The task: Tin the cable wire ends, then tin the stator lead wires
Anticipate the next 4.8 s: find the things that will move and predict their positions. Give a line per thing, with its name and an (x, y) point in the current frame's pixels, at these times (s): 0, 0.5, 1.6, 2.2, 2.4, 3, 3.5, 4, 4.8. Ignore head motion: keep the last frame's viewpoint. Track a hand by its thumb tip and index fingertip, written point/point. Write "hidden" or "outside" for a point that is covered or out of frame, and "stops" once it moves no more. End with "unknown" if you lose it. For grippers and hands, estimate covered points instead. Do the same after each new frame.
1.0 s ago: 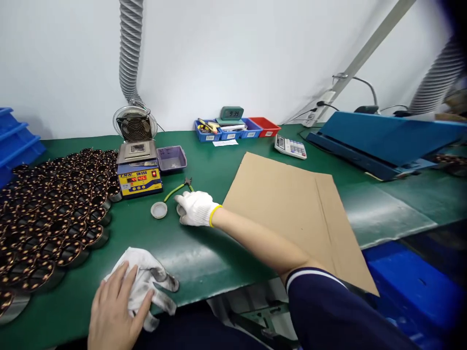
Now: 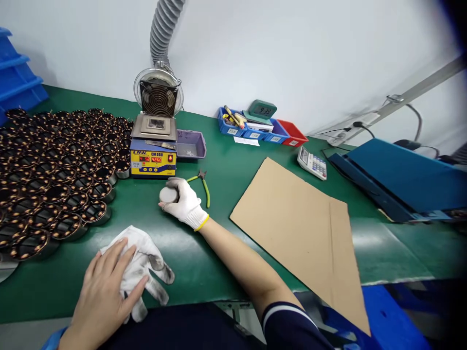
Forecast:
small round jar lid: (169, 193) (169, 198) (184, 166) stops
small round flux jar: (168, 198) (167, 202) (184, 169) stops
white work glove: (139, 262) (140, 265) (141, 262) (131, 261) (123, 244) (98, 246) (57, 245) hidden hidden
copper-wound stator: (96, 212) (96, 212) (96, 212) hidden hidden hidden hidden hidden (149, 223)
left hand: (142, 277)/(137, 249) (141, 279)/(136, 249) (139, 280)/(137, 251) (114, 240)/(109, 246) (101, 256)/(99, 261) (80, 254)/(97, 238) (73, 233)/(95, 230) (5, 228)/(19, 184) (156, 230)/(155, 222)
right hand: (160, 205)/(167, 186) (160, 211)/(165, 182) (177, 172)/(185, 155) (128, 288)/(129, 276) (98, 264)/(113, 257) (53, 320)/(64, 299) outside (118, 288)/(112, 277) (157, 228)/(164, 211)

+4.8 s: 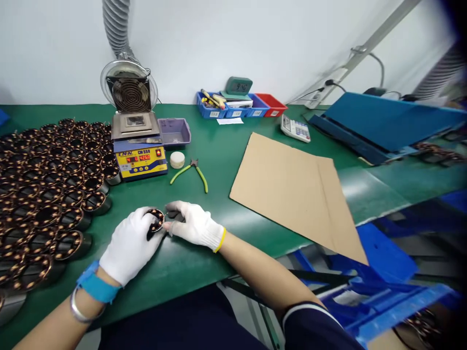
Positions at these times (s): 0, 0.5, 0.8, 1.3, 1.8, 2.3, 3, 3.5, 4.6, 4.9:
copper-wound stator: (155, 222) (158, 220) (165, 212) (167, 211) (171, 204) (166, 206) (166, 141) (133, 98) (134, 98) (128, 90)
left hand: (163, 226)/(160, 219) (158, 225)/(154, 196) (157, 225)/(155, 222) (145, 215)/(142, 225) (134, 221)/(128, 243) (138, 227)/(131, 228) (160, 228)/(153, 207) (155, 230)/(150, 208) (151, 227)/(146, 205) (148, 223)/(141, 202)
right hand: (163, 224)/(166, 206) (148, 232)/(154, 198) (155, 223)/(164, 192) (156, 223)/(164, 195) (162, 213)/(173, 187) (159, 216)/(171, 187) (154, 149)/(167, 125) (130, 108)/(129, 89) (129, 112)/(128, 94) (120, 100)/(126, 82)

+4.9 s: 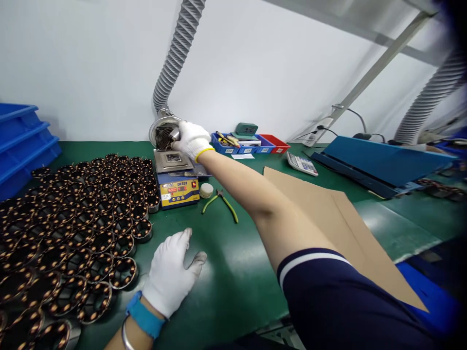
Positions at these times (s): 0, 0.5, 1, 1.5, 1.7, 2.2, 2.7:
copper-wound stator: (175, 135) (167, 237) (178, 226) (180, 144) (179, 147) stops
copper-wound stator: (142, 230) (142, 230) (142, 230) (142, 230) (142, 230) (159, 233) (176, 235)
left hand: (199, 252)/(191, 230) (183, 246)/(153, 222) (201, 255)/(171, 217) (198, 269)/(187, 235) (195, 265)/(187, 232) (178, 243)/(163, 221) (186, 244)/(175, 232)
right hand: (174, 144)/(179, 131) (170, 236)/(166, 225) (179, 219)/(177, 212) (176, 150)/(179, 143) (176, 154)/(180, 148) stops

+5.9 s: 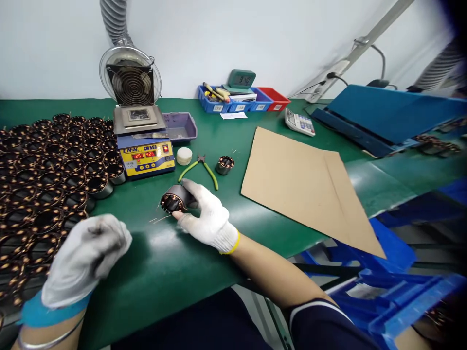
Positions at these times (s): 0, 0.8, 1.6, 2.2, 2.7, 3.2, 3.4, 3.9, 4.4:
copper-wound stator: (176, 201) (170, 207) (138, 81) (135, 88) (121, 152) (120, 219) (132, 150) (142, 97) (140, 97)
copper-wound stator: hidden hidden hidden hidden hidden hidden hidden (95, 216) (135, 213)
left hand: (126, 220)/(126, 236) (159, 217)/(152, 233) (165, 229)/(158, 208) (165, 233)/(160, 210) (140, 216)/(125, 191) (140, 217)/(130, 196) (134, 211)/(101, 184) (142, 216)/(133, 196) (141, 217)/(133, 194)
right hand: (175, 214)/(180, 181) (170, 222)/(176, 188) (142, 99)/(141, 82) (141, 104)/(137, 88) (112, 155)/(126, 132) (110, 213)/(123, 215) (122, 153)/(132, 141) (137, 106)/(143, 96) (139, 106)/(143, 96)

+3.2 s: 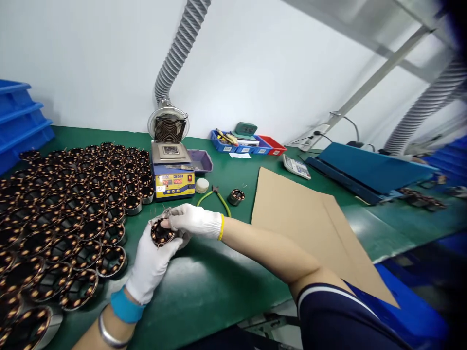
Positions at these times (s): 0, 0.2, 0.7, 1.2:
copper-wound stator: (163, 232) (174, 177) (181, 139) (180, 139)
copper-wound stator: hidden hidden (137, 228) (167, 230)
left hand: (182, 232)/(170, 214) (174, 227)/(154, 200) (175, 233)/(167, 214) (172, 235)/(167, 213)
right hand: (160, 225)/(163, 229) (170, 179)/(174, 170) (177, 145)/(181, 137) (178, 144)/(181, 138)

